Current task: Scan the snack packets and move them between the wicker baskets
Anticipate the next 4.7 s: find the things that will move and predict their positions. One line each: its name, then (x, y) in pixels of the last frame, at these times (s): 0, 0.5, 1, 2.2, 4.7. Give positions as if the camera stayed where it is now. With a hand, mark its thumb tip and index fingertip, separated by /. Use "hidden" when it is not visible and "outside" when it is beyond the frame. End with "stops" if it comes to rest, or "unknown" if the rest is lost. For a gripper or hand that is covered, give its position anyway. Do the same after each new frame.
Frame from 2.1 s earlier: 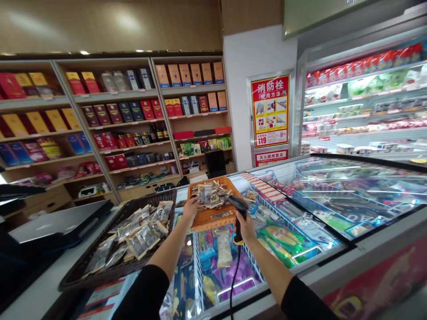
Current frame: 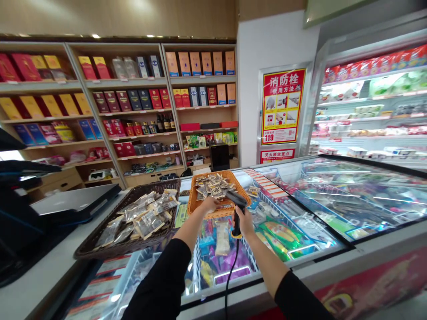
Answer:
black barcode scanner: (238, 206) (239, 205) (217, 215) (222, 218) (213, 219)
clear snack packet: (217, 196) (214, 196) (194, 195) (167, 193) hidden
left hand: (221, 208)/(221, 206) (211, 198)/(210, 196) (193, 197)/(189, 192) (164, 200)/(171, 190) unknown
right hand: (235, 205)/(234, 210) (238, 204)/(236, 208) (213, 216)/(216, 223) (218, 218)/(220, 224) (208, 221)/(210, 228)

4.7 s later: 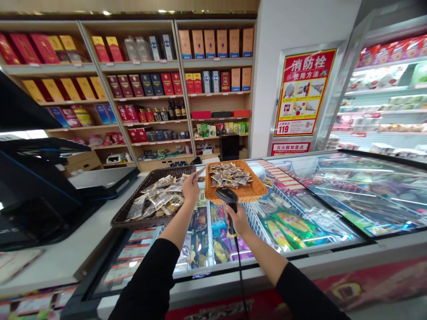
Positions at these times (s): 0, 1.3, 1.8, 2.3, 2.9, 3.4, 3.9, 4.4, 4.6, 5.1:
black barcode scanner: (230, 204) (259, 191) (248, 195) (234, 203) (233, 203) (236, 204) (251, 193) (254, 192) (254, 192) (234, 201)
clear snack packet: hidden (239, 177) (221, 178) (218, 179) (215, 180) (177, 185) hidden hidden hidden hidden
clear snack packet: hidden hidden hidden hidden hidden hidden hidden hidden (236, 176) (213, 181)
right hand: (226, 205)/(227, 211) (256, 189)/(255, 196) (243, 193)/(244, 200) (230, 205)/(232, 212) (228, 205)/(230, 212) (233, 204)/(234, 210) (247, 193)/(249, 200) (251, 191)/(251, 198) (252, 191)/(250, 198) (231, 202)/(232, 209)

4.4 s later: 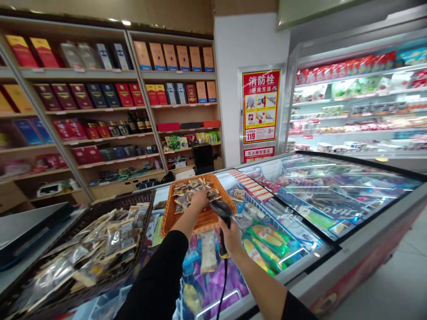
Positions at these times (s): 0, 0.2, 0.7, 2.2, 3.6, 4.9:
black barcode scanner: (223, 216) (223, 216) (197, 236) (202, 243) (224, 222) (190, 243)
clear snack packet: hidden (206, 195) (174, 210) (111, 226) hidden hidden
clear snack packet: hidden hidden hidden hidden (192, 205) (172, 209)
left hand: (207, 199)/(209, 194) (205, 199)/(206, 200) (175, 211)/(175, 210) (108, 241)/(124, 224) (195, 201)/(191, 199) (167, 207)/(167, 204)
right hand: (219, 217)/(220, 224) (219, 217)/(220, 223) (192, 241)/(196, 247) (196, 245)/(199, 253) (218, 222)/(221, 228) (186, 250)/(190, 255)

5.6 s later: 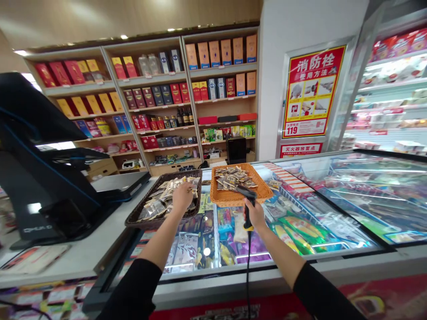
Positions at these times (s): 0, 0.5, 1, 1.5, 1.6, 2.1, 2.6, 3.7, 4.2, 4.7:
black barcode scanner: (248, 200) (262, 194) (263, 196) (234, 205) (237, 205) (237, 204) (238, 204) (258, 196) (258, 196) (250, 199)
clear snack packet: hidden hidden hidden hidden hidden hidden hidden (223, 179) (224, 184) (213, 182)
left hand: (190, 193)/(196, 188) (235, 183)/(234, 180) (220, 178)/(217, 179) (215, 184)/(214, 180) (219, 190)/(217, 183) (217, 192)/(216, 189) (215, 190)/(216, 188) (220, 181)/(224, 179) (225, 183)/(222, 182) (214, 184)/(211, 183)
right hand: (244, 197)/(245, 205) (258, 193)/(259, 200) (258, 193)/(260, 200) (229, 205)/(230, 210) (233, 205)/(234, 210) (234, 206)/(235, 214) (235, 206)/(235, 212) (256, 194)/(255, 200) (255, 194)/(253, 198) unknown

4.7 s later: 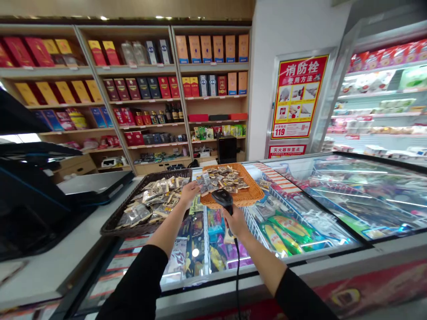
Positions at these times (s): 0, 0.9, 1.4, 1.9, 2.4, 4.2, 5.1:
black barcode scanner: (243, 202) (227, 207) (236, 206) (235, 207) (251, 199) (228, 207) (250, 197)
clear snack packet: (205, 184) (206, 186) (189, 179) (153, 205) hidden hidden hidden
left hand: (205, 186)/(203, 185) (205, 188)/(203, 186) (184, 185)/(187, 176) (150, 212)/(162, 207) (221, 193)/(226, 188) unknown

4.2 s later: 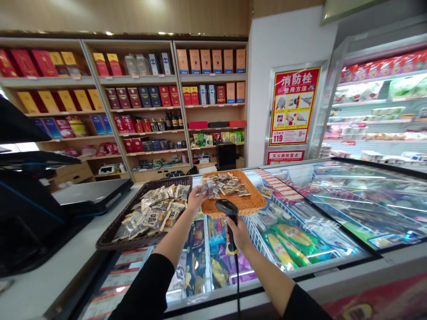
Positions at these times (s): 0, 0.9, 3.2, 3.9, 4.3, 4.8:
black barcode scanner: (230, 215) (253, 204) (233, 213) (242, 211) (261, 202) (262, 202)
clear snack packet: hidden hidden (214, 192) (166, 191) hidden hidden
right hand: (227, 216)/(228, 223) (248, 203)/(250, 212) (232, 215)/(229, 222) (240, 209)/(239, 214) (259, 199)/(257, 204) (261, 199)/(258, 203)

